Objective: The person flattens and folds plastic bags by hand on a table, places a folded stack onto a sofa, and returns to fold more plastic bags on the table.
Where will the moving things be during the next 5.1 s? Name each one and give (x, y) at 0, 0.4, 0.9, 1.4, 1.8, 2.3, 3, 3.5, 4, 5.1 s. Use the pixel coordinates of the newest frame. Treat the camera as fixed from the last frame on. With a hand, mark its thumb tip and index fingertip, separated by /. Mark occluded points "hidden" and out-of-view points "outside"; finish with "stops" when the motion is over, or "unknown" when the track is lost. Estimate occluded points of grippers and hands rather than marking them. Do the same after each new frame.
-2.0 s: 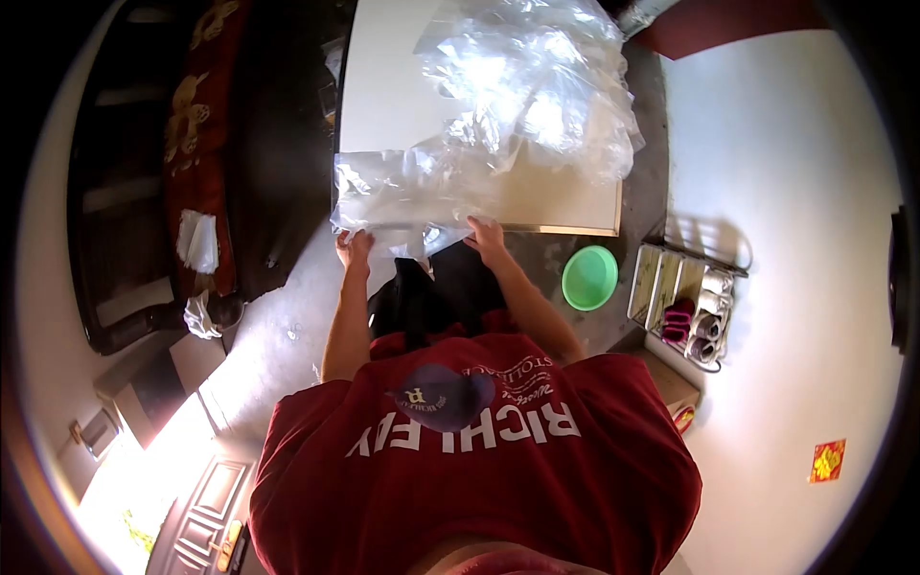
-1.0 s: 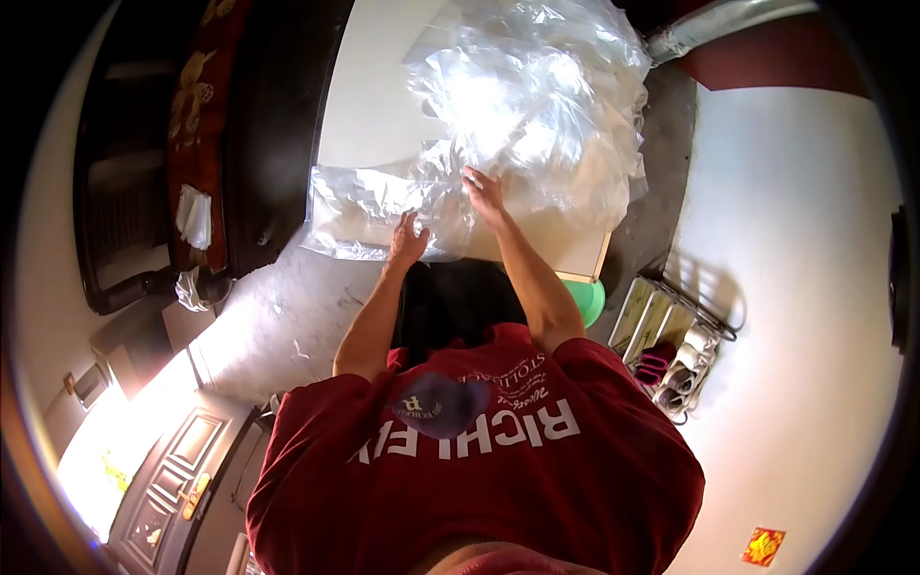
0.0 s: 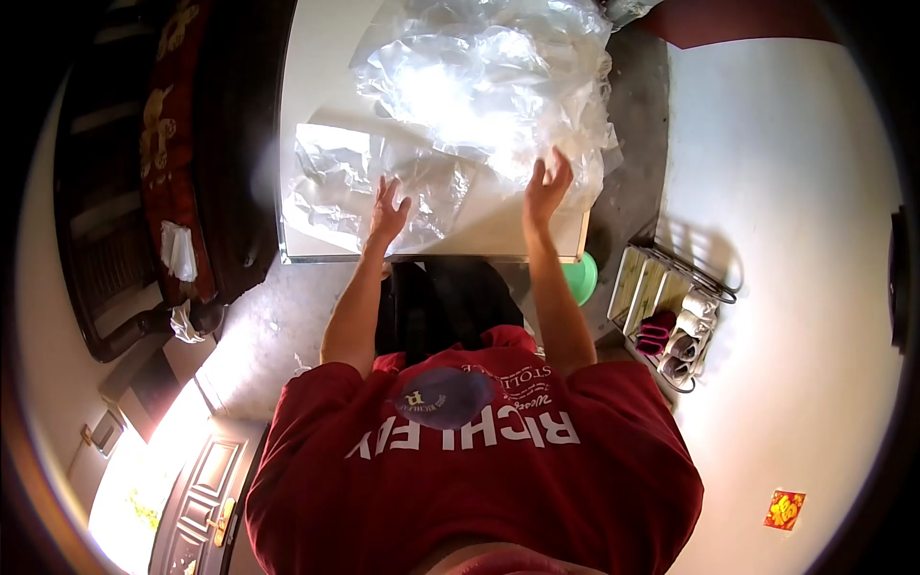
clear plastic bag: (379, 187) (360, 197) (375, 195) (371, 196) (346, 204) (347, 207) (325, 211) (343, 209) stops
clear plastic bag: hidden hidden hidden hidden hidden hidden hidden hidden (475, 141) (429, 205)
left hand: (408, 200)/(398, 180) (328, 244)/(321, 243) (354, 231)/(354, 234) (360, 233)/(362, 235) (341, 254)/(344, 253) (308, 241)/(312, 238) (299, 260)/(289, 254) (341, 242)/(339, 234) (354, 239)/(355, 232) (376, 226)/(386, 223)
right hand: (540, 162)/(557, 149) (424, 243)/(442, 227) (434, 236)/(451, 225) (431, 236)/(443, 233) (419, 238)/(426, 237) (434, 221)/(440, 216) (391, 242)/(380, 216) (450, 225)/(465, 214) (490, 167)/(512, 167) (402, 254)/(397, 248)

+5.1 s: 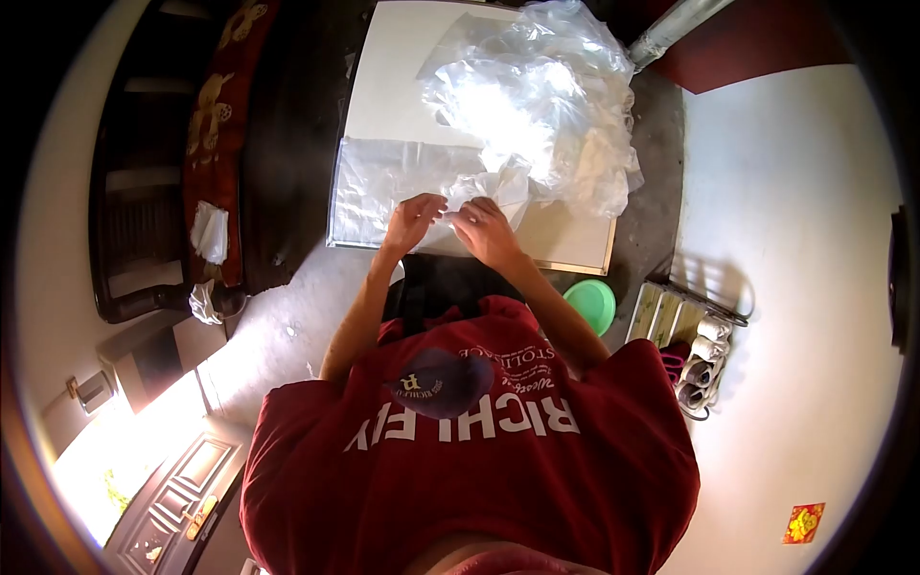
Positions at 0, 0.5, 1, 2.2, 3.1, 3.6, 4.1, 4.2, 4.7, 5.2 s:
clear plastic bag: (486, 187) (445, 217) (380, 204) (384, 207) (377, 172) (397, 190) (410, 200) stops
left hand: (436, 202)/(444, 204) (411, 236)/(419, 227) (341, 231)/(348, 225) (306, 181)/(316, 178) (319, 199)/(330, 198) (341, 227)/(346, 225) (341, 234)/(345, 235) stops
right hand: (458, 227)/(456, 220) (414, 257)/(399, 249) (404, 254)/(403, 241) (439, 204)/(445, 201) (465, 213)/(465, 208) (468, 232)/(467, 227) (474, 249)/(473, 238) (475, 248)/(473, 236) (471, 251)/(474, 238) (460, 247)/(473, 224)

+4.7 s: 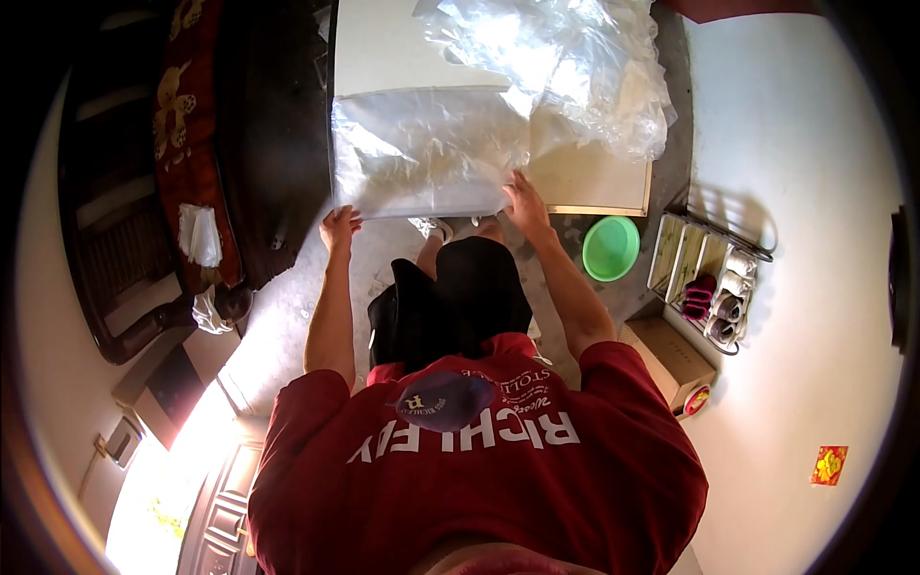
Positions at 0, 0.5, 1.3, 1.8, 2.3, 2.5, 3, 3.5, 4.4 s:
clear plastic bag: hidden hidden hidden hidden hidden hidden hidden (550, 60) (524, 99)
left hand: (349, 207)/(352, 209) (348, 208)/(350, 209) (382, 212)/(380, 184) (405, 206)/(397, 182) (495, 166)/(487, 149) (515, 140)/(501, 126) (517, 84)/(498, 86) (549, 63)/(548, 64) (548, 151)/(546, 158)
right hand: (507, 203)/(507, 188) (495, 200)/(506, 172) (499, 197)/(500, 169) (512, 193)/(515, 166) (539, 161)/(546, 142) (545, 143)/(552, 126) (550, 129)/(551, 117) (554, 131)/(549, 132) (551, 113)/(542, 116)

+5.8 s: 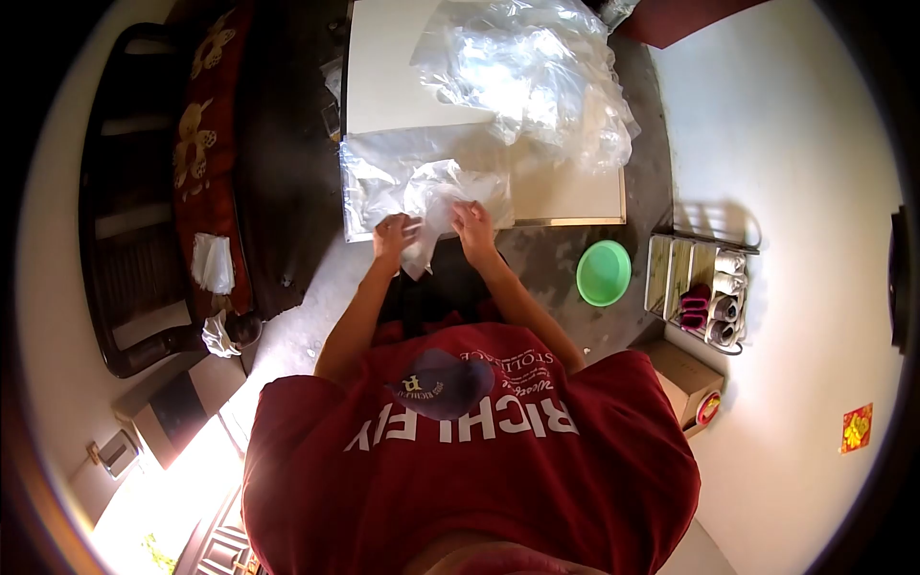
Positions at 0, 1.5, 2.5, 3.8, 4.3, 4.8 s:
clear plastic bag: (434, 204) (437, 197) (414, 164) (426, 179) stops
left hand: (404, 215)/(409, 217) (398, 210)/(408, 211) (341, 159)/(348, 155) (358, 221)/(359, 224) (355, 234)/(358, 238) (345, 230)/(339, 233)
right hand: (458, 205)/(456, 208) (458, 205)/(453, 196) (484, 169)/(475, 168) (477, 210)/(471, 216) (481, 230)/(477, 237) (482, 225)/(485, 235)

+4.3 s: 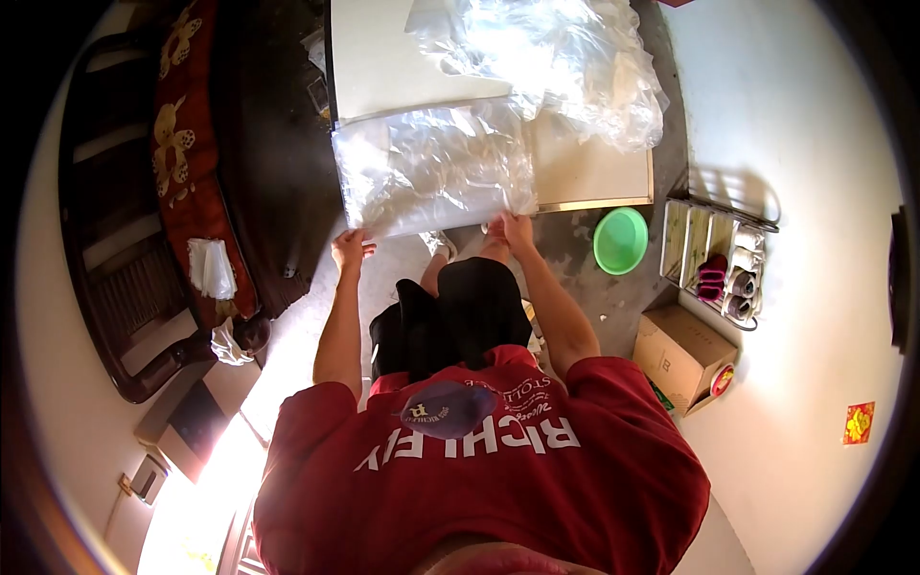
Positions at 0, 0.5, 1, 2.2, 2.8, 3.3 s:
left hand: (361, 230)/(364, 233) (349, 229)/(342, 232) (419, 186)/(419, 157) (428, 195)/(414, 165) (418, 209)/(422, 179) (494, 190)/(494, 162)
right hand: (499, 213)/(495, 221) (503, 214)/(506, 223) (462, 181)/(463, 155) (504, 187)/(505, 158) (495, 199)/(494, 174) (527, 198)/(533, 182)

